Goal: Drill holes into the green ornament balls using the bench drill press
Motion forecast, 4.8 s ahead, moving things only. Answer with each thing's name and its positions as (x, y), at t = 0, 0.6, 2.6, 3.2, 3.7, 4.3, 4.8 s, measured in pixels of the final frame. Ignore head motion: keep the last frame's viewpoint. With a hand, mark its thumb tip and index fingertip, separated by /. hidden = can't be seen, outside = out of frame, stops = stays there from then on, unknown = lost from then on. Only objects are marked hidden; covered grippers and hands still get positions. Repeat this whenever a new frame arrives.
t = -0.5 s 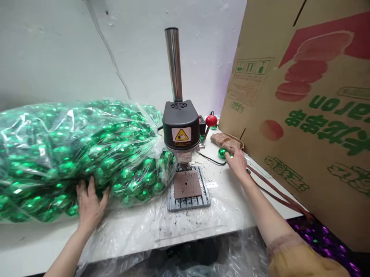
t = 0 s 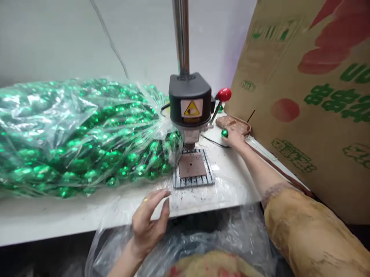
green ornament ball: hidden (213, 266) hidden hidden (151, 205) (153, 201) (164, 191)
green ornament ball: (225, 134) (201, 238) hidden hidden (151, 190) (158, 188) (167, 182)
green ornament ball: (220, 109) hidden (214, 108) (213, 118) (217, 136) (223, 168) (223, 167)
left hand: (164, 202)/(166, 192) (195, 248)/(201, 229) unknown
right hand: (220, 133)/(224, 128) (199, 253)/(197, 224) (211, 108)/(213, 107) (209, 110)/(210, 110) (202, 118)/(205, 116) (214, 167)/(215, 157) (214, 168)/(215, 157)

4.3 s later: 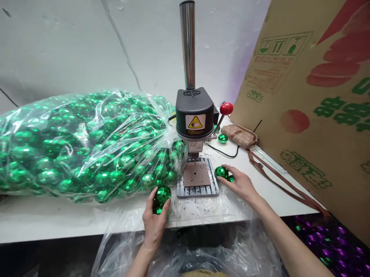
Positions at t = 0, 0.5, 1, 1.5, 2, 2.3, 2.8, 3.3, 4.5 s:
green ornament ball: (158, 207) (169, 199) (170, 199) (166, 202) (163, 205) (160, 206) hidden hidden (140, 203)
green ornament ball: (163, 195) (172, 189) (171, 190) (168, 192) (167, 194) (165, 197) (155, 199) (157, 199) (160, 197)
green ornament ball: (230, 178) (229, 178) (232, 180) (230, 204) (202, 213) (190, 211) hidden hidden (173, 207)
green ornament ball: (221, 173) (220, 173) (222, 174) (224, 188) (190, 203) (179, 201) (155, 218) (154, 214) (155, 218)
left hand: (167, 198)/(156, 188) (176, 193)/(170, 180) (173, 193)/(165, 181) (170, 195)/(168, 182) (170, 197)/(167, 184) (165, 203)/(168, 190) (141, 206)/(152, 192) (161, 217)/(155, 198) (208, 222)/(203, 197)
right hand: (219, 177)/(221, 166) (219, 178)/(221, 166) (220, 178)/(221, 167) (224, 187)/(226, 179) (188, 211)/(189, 192) (177, 209)/(178, 191) (155, 229)/(149, 217) (158, 225)/(152, 212) (218, 173)/(225, 158)

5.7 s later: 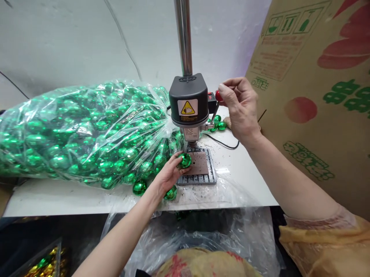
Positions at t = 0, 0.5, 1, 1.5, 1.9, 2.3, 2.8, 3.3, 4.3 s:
drill press lever with red knob: (220, 95) (221, 102) (222, 111) (222, 120) (222, 133) (223, 140) (223, 146) (223, 116) (223, 118)
green ornament ball: (184, 161) (188, 157) (193, 160) (193, 159) (194, 160) (194, 160) (194, 160) (191, 161) hidden
left hand: (183, 156)/(183, 151) (192, 160)/(189, 151) (199, 164)/(195, 152) (199, 166)/(196, 153) (199, 166)/(196, 153) (199, 166)/(196, 153) (199, 166)/(196, 153) (195, 167)/(191, 157) (176, 191)/(174, 185)

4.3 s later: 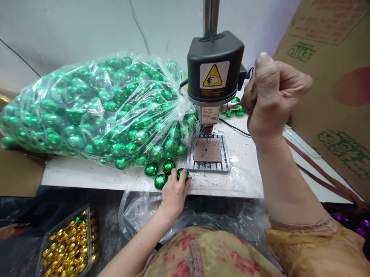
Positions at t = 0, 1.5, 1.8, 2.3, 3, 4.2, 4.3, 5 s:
drill press lever with red knob: (258, 91) (263, 91) (260, 106) (254, 121) (248, 130) (258, 90) (258, 90) (261, 86)
green ornament ball: (183, 175) (207, 145) (207, 145) (207, 144) (207, 145) hidden hidden hidden
green ornament ball: (161, 182) (161, 182) (161, 182) (161, 182) (161, 182) (164, 181) (168, 183) (201, 146)
left hand: (186, 176)/(184, 170) (211, 151)/(204, 139) (212, 151)/(205, 139) (212, 151)/(205, 138) (212, 151)/(205, 139) (169, 186)/(163, 177) (173, 188)/(170, 179) (205, 150)/(196, 141)
right hand: (260, 56)/(256, 99) (259, 52)/(255, 100) (257, 75)/(250, 116) (251, 102)/(250, 131) (240, 119)/(248, 141) (259, 55)/(259, 91) (259, 54)/(259, 91) (258, 46)/(259, 92)

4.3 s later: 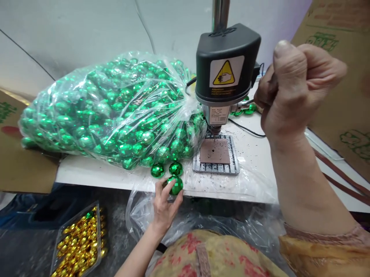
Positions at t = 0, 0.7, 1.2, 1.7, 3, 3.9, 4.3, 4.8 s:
drill press lever with red knob: (277, 86) (282, 82) (285, 81) (281, 77) (264, 128) (268, 120) (261, 132) (280, 77)
green ornament ball: (175, 185) (210, 146) (216, 144) (219, 143) (217, 143) (216, 143) (216, 143) (212, 144)
left hand: (179, 189)/(176, 180) (212, 151)/(203, 141) (216, 151)/(207, 140) (218, 151)/(213, 138) (219, 151)/(213, 138) (219, 151)/(213, 138) (219, 151)/(213, 138) (216, 151)/(207, 141)
right hand: (281, 44)/(278, 87) (281, 35)/(277, 88) (283, 33)/(277, 90) (269, 33)/(274, 82) (260, 114)/(270, 137) (269, 93)/(268, 128) (249, 128)/(265, 144) (268, 37)/(276, 84)

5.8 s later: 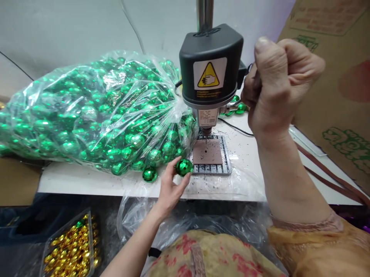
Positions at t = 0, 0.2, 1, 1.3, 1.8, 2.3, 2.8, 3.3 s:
drill press lever with red knob: (263, 81) (265, 81) (267, 81) (260, 112) (257, 123) (253, 129) (250, 134) (267, 91)
green ornament ball: (184, 167) (200, 147) (207, 147) (207, 147) (207, 147) (207, 148) (207, 148) (218, 203)
left hand: (187, 171)/(182, 157) (202, 148)/(196, 141) (211, 153)/(205, 140) (211, 154)/(205, 140) (212, 153)/(206, 140) (212, 153)/(206, 140) (212, 153)/(205, 140) (224, 207)/(220, 191)
right hand: (262, 41)/(268, 84) (259, 36)/(263, 85) (266, 36)/(265, 91) (255, 84)/(261, 121) (255, 100)/(259, 130) (249, 115)/(259, 137) (240, 125)/(254, 144) (256, 54)/(266, 97)

